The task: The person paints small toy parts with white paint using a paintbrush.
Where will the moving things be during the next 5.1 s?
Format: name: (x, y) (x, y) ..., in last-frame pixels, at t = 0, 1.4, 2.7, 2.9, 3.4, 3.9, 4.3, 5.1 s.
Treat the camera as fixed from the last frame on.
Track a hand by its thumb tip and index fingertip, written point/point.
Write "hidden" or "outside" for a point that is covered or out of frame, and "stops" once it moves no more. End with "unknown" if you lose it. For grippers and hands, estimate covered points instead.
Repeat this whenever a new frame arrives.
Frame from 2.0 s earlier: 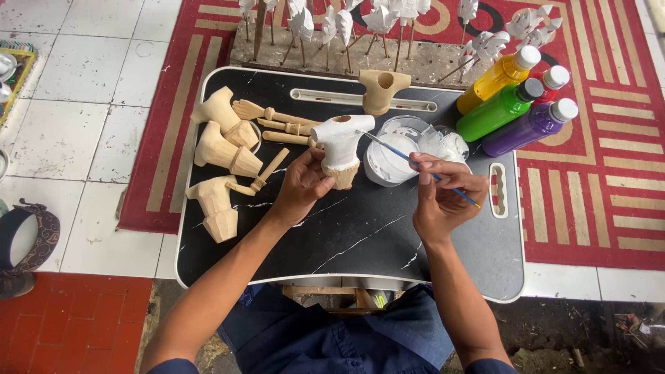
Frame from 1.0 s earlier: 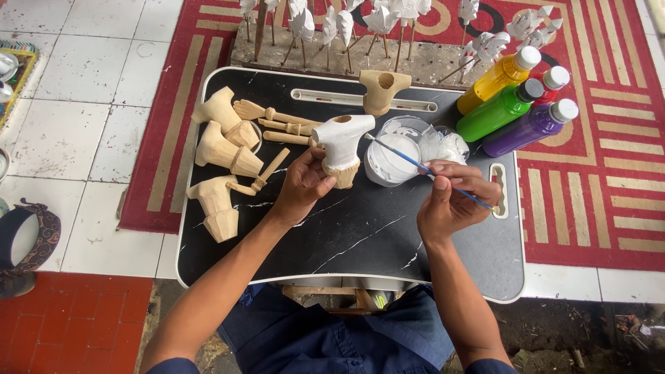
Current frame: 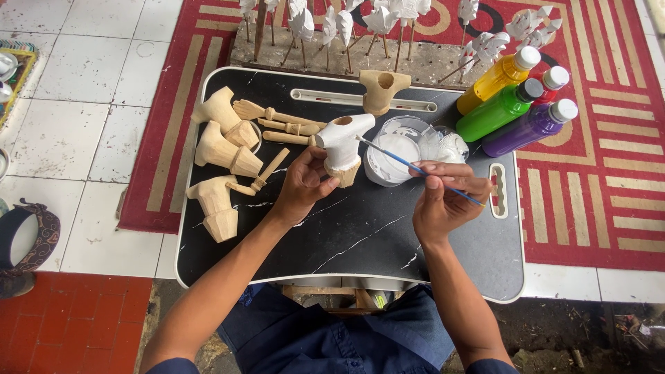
thin blue paintbrush: (420, 171) (409, 170) (411, 176) (409, 173) (419, 165) (424, 168) (406, 177) (399, 180)
right hand: (431, 174)/(446, 181) (413, 170)/(433, 184) (421, 176)/(438, 186) (420, 174)/(436, 183) (427, 164)/(443, 176) (433, 168)/(446, 183) (412, 176)/(427, 189) (410, 183)/(425, 192)

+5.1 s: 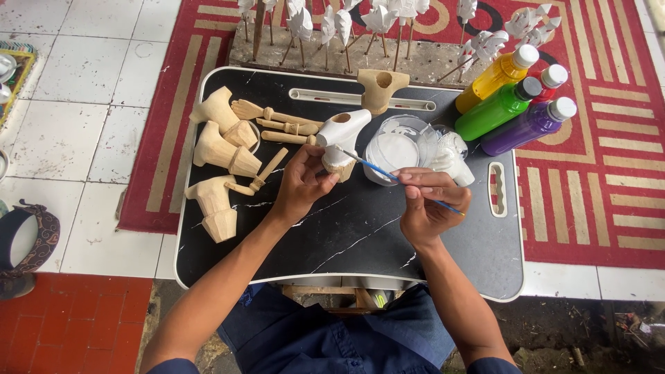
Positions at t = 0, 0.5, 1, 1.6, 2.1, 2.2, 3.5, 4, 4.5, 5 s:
white-painted wooden puppet torso: (341, 142) (342, 144) (344, 144) (350, 147) (353, 138) (350, 137) (354, 140) (352, 136) (347, 142) (357, 147)
thin blue paintbrush: (399, 180) (421, 164) (415, 168) (422, 172) (415, 173) (408, 177) (411, 182) (401, 184) (425, 179) (422, 175)
left hand: (338, 177)/(328, 154) (340, 178)/(330, 155) (341, 179)/(331, 155) (343, 177)/(340, 153) (349, 177)/(343, 155) (348, 177)/(342, 155) (346, 176)/(343, 144) (352, 176)/(342, 147) (352, 177)/(341, 146) (358, 184)/(349, 158)
right hand: (410, 183)/(425, 192) (435, 163)/(447, 175) (427, 168)/(441, 179) (432, 170)/(447, 180) (421, 174)/(435, 185) (410, 174)/(423, 188) (418, 190)/(431, 201) (405, 192)/(416, 205) (435, 190)/(448, 198) (436, 180)/(449, 190)

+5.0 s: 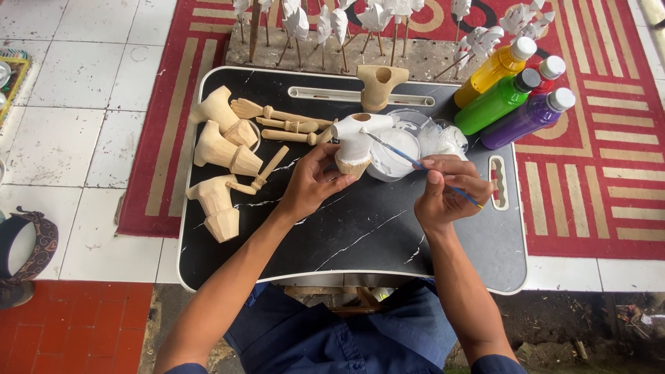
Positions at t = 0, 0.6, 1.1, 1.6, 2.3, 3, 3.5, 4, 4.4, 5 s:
white-painted wooden puppet torso: (355, 142) (356, 148) (353, 145) (351, 145) (348, 143) (347, 141) (346, 141) (343, 137) stops
thin blue paintbrush: (422, 167) (424, 163) (431, 165) (434, 165) (422, 171) (434, 162) (404, 174) (425, 164) stops
left hand: (357, 179)/(348, 153) (360, 184)/(351, 159) (356, 179)/(347, 154) (356, 179)/(344, 154) (355, 176)/(341, 153) (352, 174)/(337, 151) stops
right hand: (435, 171)/(449, 181) (435, 161)/(452, 169) (442, 165)/(456, 175) (447, 163)/(459, 177) (434, 171)/(448, 182) (444, 157)/(455, 171) (410, 178)/(428, 186) (439, 166)/(448, 174) (428, 161)/(440, 174) (430, 160)/(441, 172)

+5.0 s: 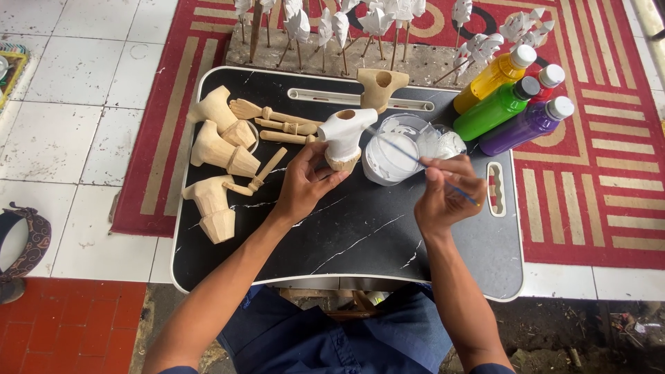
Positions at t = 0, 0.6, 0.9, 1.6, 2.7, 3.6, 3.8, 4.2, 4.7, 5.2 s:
thin blue paintbrush: (424, 165) (403, 174) (431, 162) (424, 162) (403, 174) (433, 160) (421, 169) (424, 160) (397, 175) (423, 166)
right hand: (431, 164)/(442, 176) (406, 175)/(425, 187) (438, 160)/(447, 175) (434, 161)/(442, 175) (412, 176)/(428, 188) (445, 158)/(455, 172) (432, 171)/(444, 180) (432, 159)/(443, 173) (401, 177)/(419, 189) (432, 170)/(444, 181)

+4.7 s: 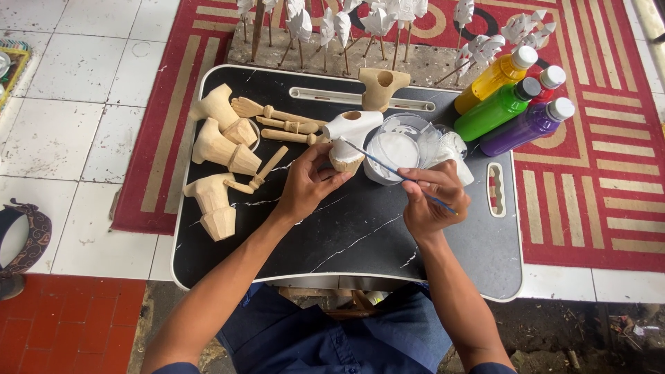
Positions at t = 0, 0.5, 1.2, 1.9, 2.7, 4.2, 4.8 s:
thin blue paintbrush: (399, 175) (425, 166) (433, 161) (419, 166) (416, 167) (398, 176) (402, 175)
right hand: (403, 177)/(420, 189) (434, 170)/(445, 182) (441, 158)/(448, 174) (427, 170)/(438, 181) (424, 167)/(433, 179) (401, 179)/(417, 190) (410, 179)/(427, 189)

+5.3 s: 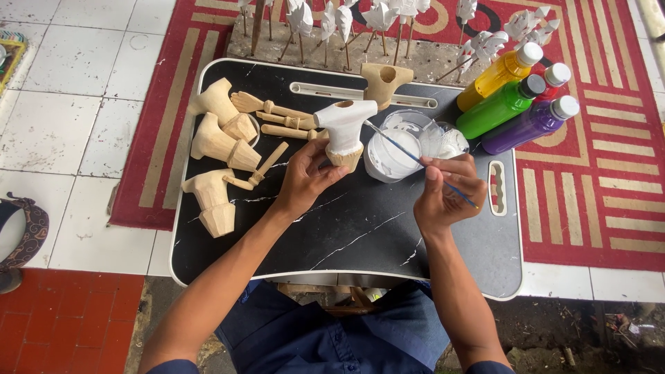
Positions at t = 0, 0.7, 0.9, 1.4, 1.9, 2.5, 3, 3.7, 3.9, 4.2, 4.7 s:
thin blue paintbrush: (421, 163) (424, 160) (422, 168) (417, 162) (424, 159) (407, 157) (409, 151) (420, 150) (422, 149) (435, 149) (404, 169)
right hand: (432, 163)/(442, 176) (432, 157)/(442, 171) (432, 167)/(443, 178) (425, 157)/(439, 171) (436, 162)/(451, 169) (417, 156)/(441, 164) (424, 147)/(445, 156) (439, 142)/(456, 151) (442, 140)/(459, 150) (460, 142)/(471, 154) (417, 171)/(427, 178)

